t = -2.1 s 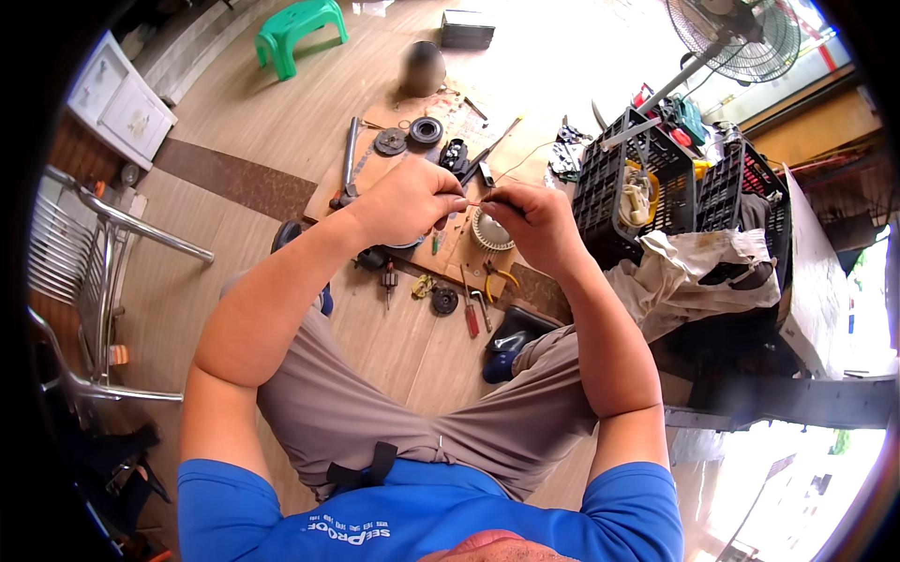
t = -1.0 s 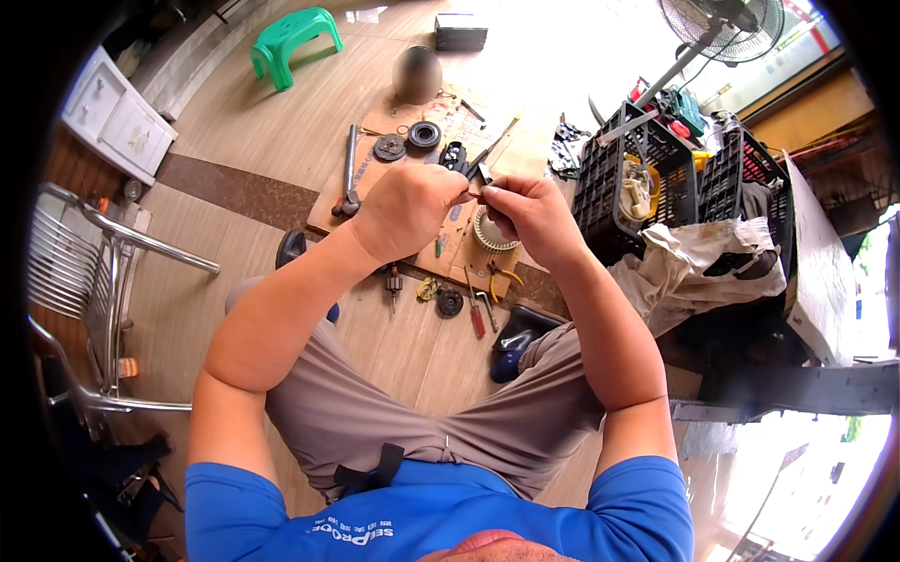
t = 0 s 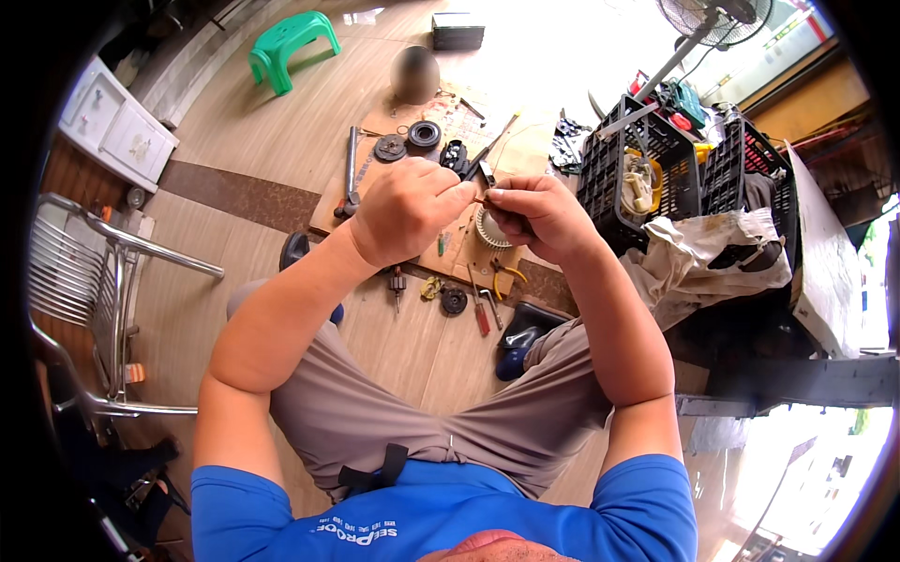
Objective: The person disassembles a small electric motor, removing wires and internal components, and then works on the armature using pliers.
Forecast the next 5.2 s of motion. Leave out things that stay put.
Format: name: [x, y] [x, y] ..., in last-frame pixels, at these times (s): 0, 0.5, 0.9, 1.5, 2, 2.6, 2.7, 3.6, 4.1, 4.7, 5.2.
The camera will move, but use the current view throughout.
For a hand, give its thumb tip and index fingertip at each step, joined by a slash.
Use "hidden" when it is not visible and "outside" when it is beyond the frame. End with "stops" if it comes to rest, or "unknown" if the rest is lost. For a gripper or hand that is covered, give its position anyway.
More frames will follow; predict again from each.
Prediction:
left hand: [458, 198]/[470, 187] [459, 195]/[458, 194] [462, 187]/[463, 178] [454, 196]/[472, 182] [463, 200]/[457, 202] [469, 197]/[462, 218] [470, 204]/[465, 215] [458, 198]/[460, 192] [463, 201]/[462, 211] [461, 194]/[462, 194] [455, 197]/[465, 190]

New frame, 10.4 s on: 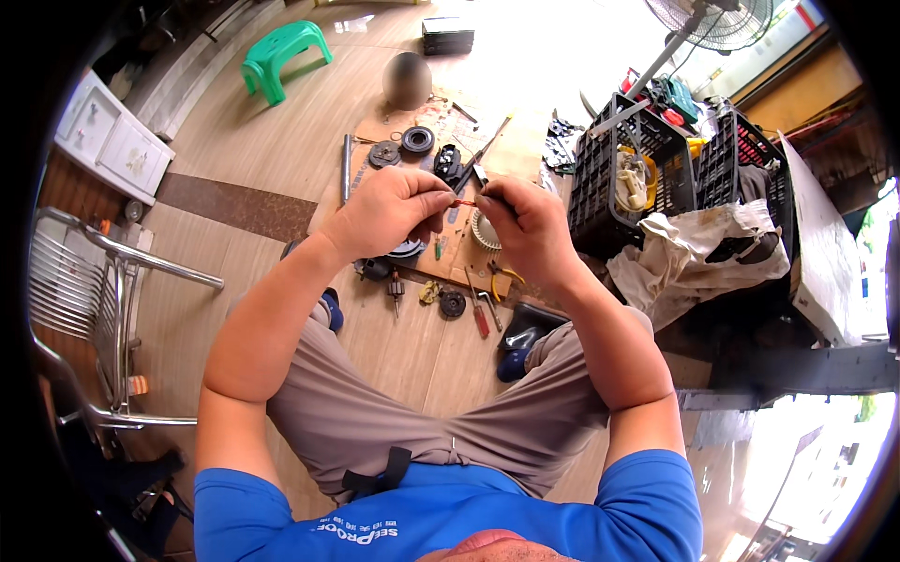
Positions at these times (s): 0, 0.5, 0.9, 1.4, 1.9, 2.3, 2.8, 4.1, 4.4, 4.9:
left hand: [448, 198]/[451, 210] [456, 195]/[458, 213] [452, 203]/[453, 200] [452, 216]/[451, 221] [446, 212]/[440, 223] [446, 218]/[454, 205] [451, 209]/[446, 224] [451, 207]/[450, 208] [449, 210]/[444, 212] [457, 217]/[451, 222]
right hand: [481, 203]/[485, 199] [476, 205]/[477, 197] [470, 202]/[466, 212] [480, 201]/[475, 220] [465, 214]/[472, 209] [473, 208]/[469, 227] [472, 209]/[478, 204] [477, 206]/[479, 210] [473, 214]/[479, 213] [482, 205]/[486, 206]

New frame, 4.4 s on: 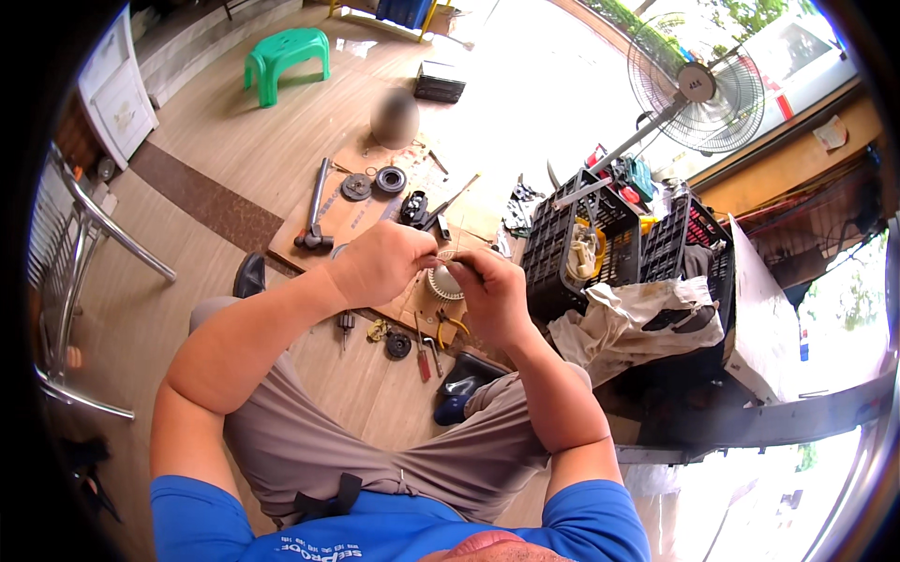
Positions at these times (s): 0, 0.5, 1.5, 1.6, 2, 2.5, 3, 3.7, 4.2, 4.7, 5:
thin copper wire: [443, 260] [451, 255] [445, 265] [447, 264] [451, 261] [448, 269] [450, 280] [442, 276] [456, 258] stops
left hand: [434, 257]/[428, 259] [439, 265]/[432, 268] [440, 265]/[429, 263] [434, 266]/[428, 263] [439, 264]/[438, 259] [429, 274]/[427, 271] [431, 286]/[441, 276] [437, 274]/[434, 267] [437, 266]/[438, 258] [450, 258]/[445, 275] [451, 256]/[449, 271]
right hand: [453, 265]/[457, 264] [464, 258]/[466, 259] [455, 269]/[461, 267] [452, 271]/[455, 276] [461, 266]/[465, 269] [453, 278]/[451, 283] [453, 281]/[450, 294] [451, 282]/[455, 281] [458, 262]/[451, 274] [469, 269]/[470, 259] [467, 263]/[467, 260]

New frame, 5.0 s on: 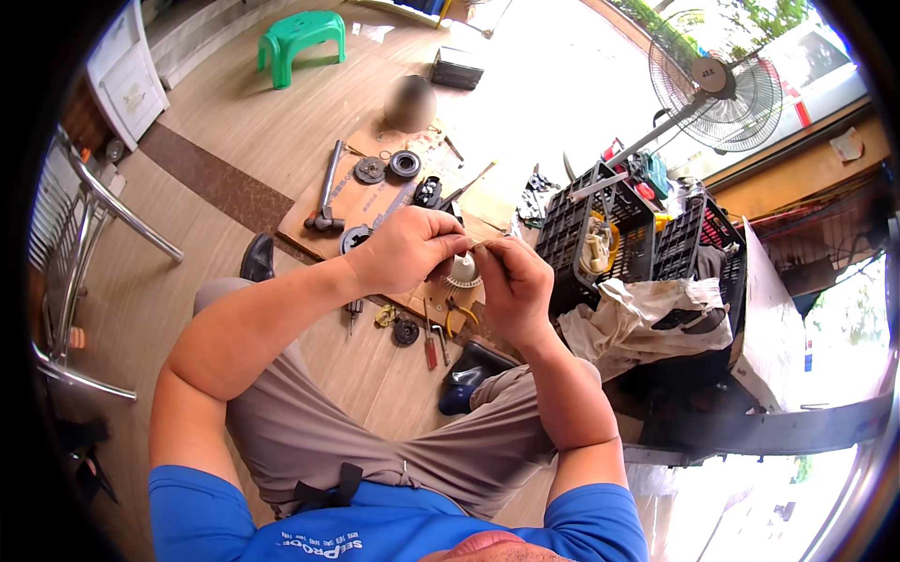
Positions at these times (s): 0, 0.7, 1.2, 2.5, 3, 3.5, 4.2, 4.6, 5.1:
left hand: [466, 243]/[463, 258] [469, 235]/[460, 259] [447, 258]/[444, 256] [462, 244]/[458, 242] [459, 232]/[451, 242] [461, 239]/[449, 244] [459, 240]/[446, 255] [451, 256]/[454, 250] [462, 244]/[455, 251]
right hand: [483, 250]/[482, 248] [484, 257]/[486, 250] [470, 263]/[470, 269] [476, 251]/[468, 254] [468, 246]/[463, 246] [472, 248]/[466, 250] [482, 242]/[470, 257] [473, 250]/[467, 266] [470, 252]/[474, 252]

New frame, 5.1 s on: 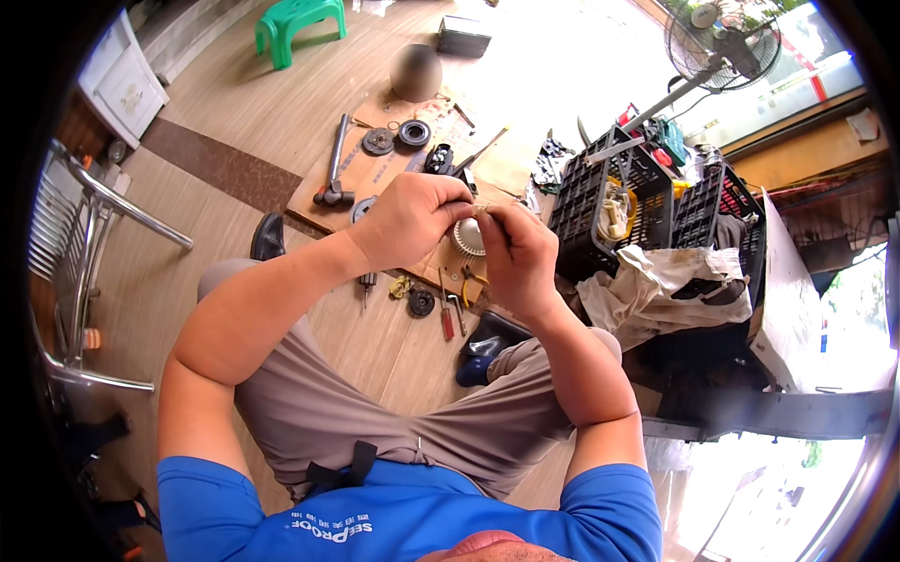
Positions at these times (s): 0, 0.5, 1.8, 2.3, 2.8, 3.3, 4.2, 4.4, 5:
left hand: [472, 209]/[465, 217] [475, 211]/[469, 209] [475, 212]/[471, 223] [454, 224]/[457, 219] [470, 204]/[469, 222] [464, 216]/[459, 208] [474, 207]/[471, 215] [470, 211]/[469, 208] [463, 218]/[468, 214]
right hand: [481, 217]/[485, 217] [488, 215]/[491, 214] [487, 216]/[491, 214] [477, 220]/[474, 228] [485, 219]/[488, 216] [477, 220]/[469, 225] [482, 219]/[485, 218] [478, 220]/[476, 220] [483, 222]/[475, 229]

